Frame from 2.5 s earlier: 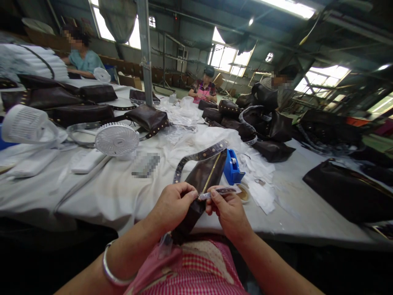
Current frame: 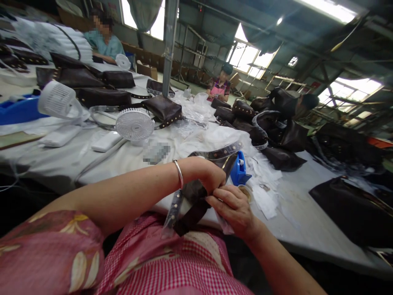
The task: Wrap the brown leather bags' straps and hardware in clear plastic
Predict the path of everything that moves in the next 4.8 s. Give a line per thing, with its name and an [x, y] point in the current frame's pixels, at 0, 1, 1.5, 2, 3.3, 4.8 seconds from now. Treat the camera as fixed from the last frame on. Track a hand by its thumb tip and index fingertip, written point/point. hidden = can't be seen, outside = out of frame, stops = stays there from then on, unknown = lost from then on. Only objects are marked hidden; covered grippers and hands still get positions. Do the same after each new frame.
brown leather bag with studded strap: [200, 193] [214, 174] [215, 176] [217, 172] [226, 171] [207, 177]
small clear plastic wrap: [223, 223] [237, 194] [238, 193] [225, 198] [230, 177] [220, 193]
left hand: [210, 196]/[213, 195] [212, 183]/[213, 188] [210, 183]/[213, 182] [215, 189]/[217, 192] [225, 197]/[226, 190] [186, 186]/[181, 185]
right hand: [214, 206]/[206, 202] [223, 185]/[220, 186] [224, 184]/[221, 183] [224, 188]/[216, 180] [226, 175]/[224, 180] [223, 201]/[218, 207]

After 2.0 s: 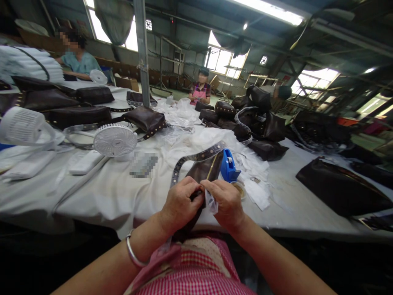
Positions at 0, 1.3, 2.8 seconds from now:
brown leather bag with studded strap: [200, 176] [209, 173] [197, 181]
small clear plastic wrap: [211, 201] [214, 179] [210, 196]
left hand: [201, 193]/[203, 196] [212, 199]/[213, 192] [176, 195]/[172, 195]
right hand: [208, 191]/[200, 184] [208, 178]/[208, 182] [213, 204]/[210, 210]

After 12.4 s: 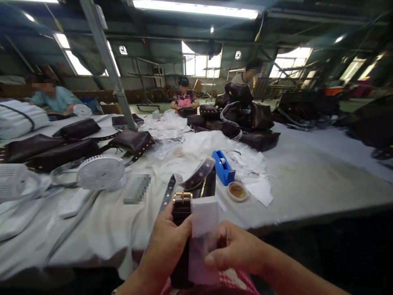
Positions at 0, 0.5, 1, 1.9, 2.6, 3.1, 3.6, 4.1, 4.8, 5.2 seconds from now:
brown leather bag with studded strap: [193, 201] [195, 211] [193, 216] [181, 216] [179, 216] [181, 215] [180, 215] [179, 215] [180, 212] [182, 230]
flat clear plastic sleeve: [204, 239] [222, 184] [218, 184] [208, 189] [208, 188] [208, 185] [206, 193] [208, 189] [210, 192] [206, 198]
left hand: [200, 216]/[192, 202] [185, 206]/[195, 206] [198, 213]/[203, 226] [200, 222]/[206, 238] [192, 217]/[198, 232] [193, 216]/[199, 232] [191, 216]/[197, 230] [194, 219]/[201, 236] [191, 220]/[190, 217] [189, 220]/[198, 214]
right hand: [210, 269]/[210, 271] [217, 194]/[220, 202] [214, 190]/[213, 199] [204, 203]/[202, 211] [201, 202]/[201, 214] [200, 199]/[197, 211] [199, 203]/[197, 215] [196, 208]/[194, 215] [197, 212]/[197, 228] [196, 212]/[198, 238]

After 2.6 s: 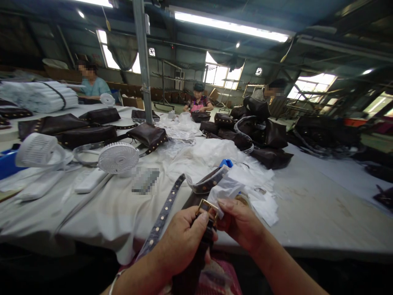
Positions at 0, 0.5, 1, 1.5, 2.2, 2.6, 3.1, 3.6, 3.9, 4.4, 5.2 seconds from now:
brown leather bag with studded strap: [198, 210] [199, 209] [197, 209] [196, 209] [196, 207] [199, 223] [203, 227] [205, 228] [207, 224] [209, 220] [208, 227]
flat clear plastic sleeve: [226, 190] [227, 188] [224, 194] [227, 191] [228, 194] [223, 199] [223, 191] [217, 185] [201, 183] [195, 186] [193, 190]
left hand: [211, 212]/[212, 229] [211, 212]/[213, 229] [209, 211]/[211, 227] [212, 215]/[215, 233] [208, 216]/[204, 214] [208, 214]/[214, 212] [207, 214]/[208, 216] [205, 208]/[206, 216] [199, 204]/[199, 216] [199, 205]/[198, 222] [203, 208]/[202, 220]
right hand: [219, 201]/[216, 213] [218, 199]/[213, 210] [217, 202]/[212, 213] [214, 206]/[209, 212] [214, 210]/[210, 226] [213, 209]/[211, 234] [211, 209]/[214, 224] [211, 204]/[214, 222] [213, 211]/[211, 206] [212, 209]/[205, 201] [211, 209]/[208, 213]

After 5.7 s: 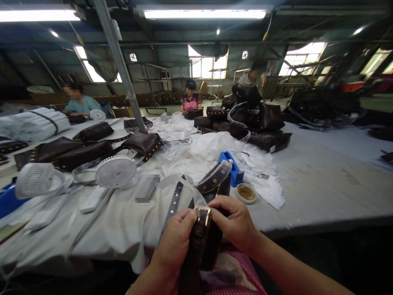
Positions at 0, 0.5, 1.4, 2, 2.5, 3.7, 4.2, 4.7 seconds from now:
brown leather bag with studded strap: [206, 228] [206, 229] [207, 228] [204, 226] [204, 230] [196, 219] [196, 217] [202, 231]
flat clear plastic sleeve: [189, 190] [190, 186] [195, 186] [191, 191] [198, 193] [209, 191] [202, 188] [193, 190]
left hand: [201, 211]/[203, 219] [196, 209]/[199, 220] [196, 210]/[200, 222] [193, 211]/[197, 225] [196, 213]/[203, 225] [210, 231]/[211, 252] [207, 227]/[213, 239] [191, 219]/[198, 217]
right hand: [210, 210]/[207, 215] [207, 212]/[206, 217] [211, 210]/[208, 214] [212, 220]/[211, 230] [212, 213]/[206, 219] [212, 206]/[209, 210] [205, 221]/[201, 215] [205, 212]/[201, 220]

